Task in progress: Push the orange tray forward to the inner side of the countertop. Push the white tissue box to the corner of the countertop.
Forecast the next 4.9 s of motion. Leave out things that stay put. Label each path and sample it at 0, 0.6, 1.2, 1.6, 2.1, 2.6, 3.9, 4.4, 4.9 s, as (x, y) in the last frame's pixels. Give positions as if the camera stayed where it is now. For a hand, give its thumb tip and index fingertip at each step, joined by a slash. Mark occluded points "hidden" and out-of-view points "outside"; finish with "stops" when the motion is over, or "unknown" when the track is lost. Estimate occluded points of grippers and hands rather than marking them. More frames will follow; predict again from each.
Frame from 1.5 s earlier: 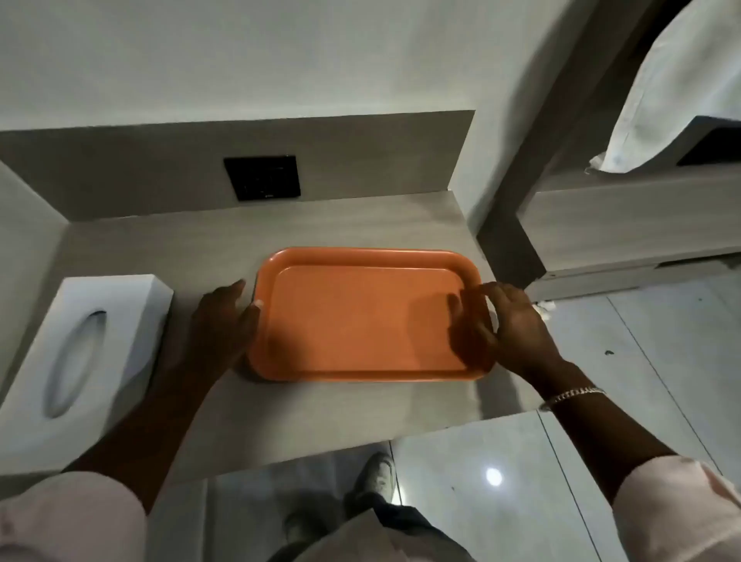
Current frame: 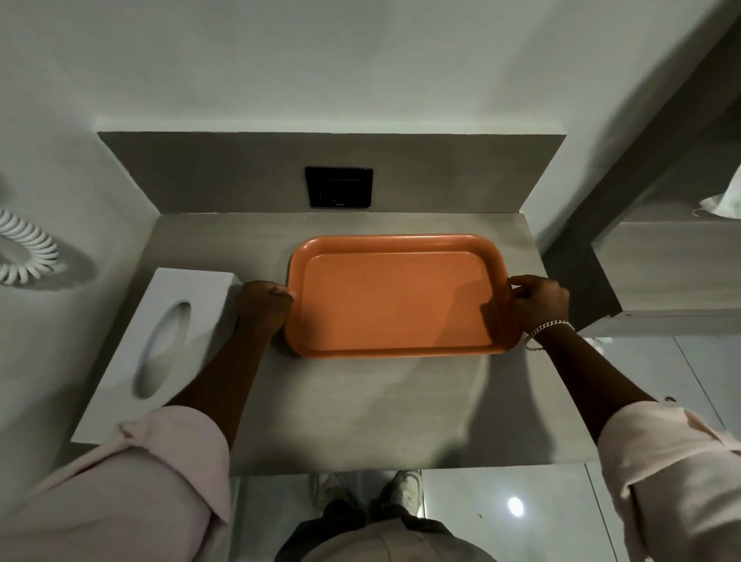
orange plastic tray: (401, 297) (401, 296) (399, 285) (396, 259) stops
white tissue box: (162, 350) (162, 350) (162, 350) (162, 350) (162, 350) (162, 350) (155, 315) (154, 287) (141, 291)
left hand: (292, 295)/(288, 302) (373, 395)/(353, 345) (390, 395)/(365, 341) (386, 361)/(364, 313) (383, 352)/(365, 305) (260, 377)/(228, 332) (202, 329)/(119, 293) (198, 298)/(121, 266) (178, 314)/(99, 288)
right hand: (517, 294)/(509, 284) (409, 394)/(428, 343) (393, 387)/(418, 336) (396, 352)/(414, 308) (396, 344)/(414, 300) (310, 392)/(299, 346) (252, 408)/(250, 350) (251, 407)/(249, 349) (228, 380)/(221, 321)

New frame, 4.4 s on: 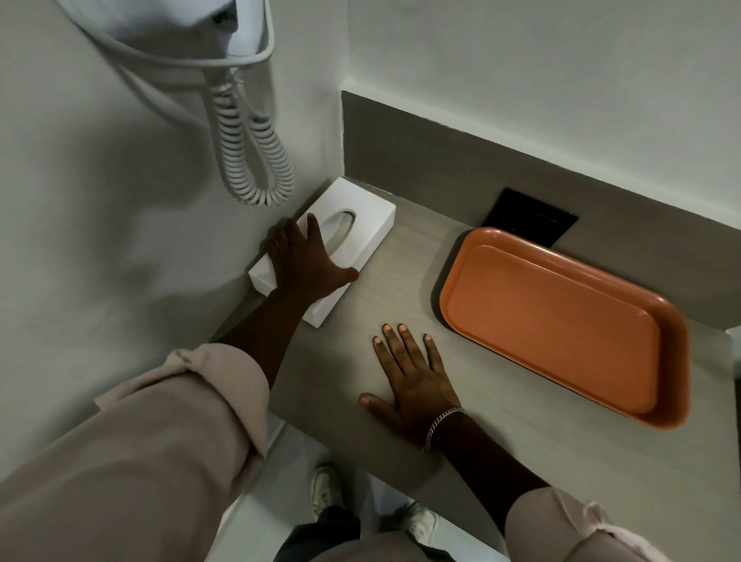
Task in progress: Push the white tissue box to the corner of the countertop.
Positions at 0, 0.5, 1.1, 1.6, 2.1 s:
white tissue box: (326, 243) (324, 247) (322, 244) (328, 218) (334, 212)
left hand: (357, 270)/(311, 215) (346, 281)/(296, 230) (321, 339)/(295, 292) (334, 310)/(307, 261) (337, 304)/(311, 253)
right hand: (363, 392)/(379, 336) (360, 361)/(373, 303) (361, 330)/(345, 260) (364, 292)/(352, 229) (363, 280)/(358, 221)

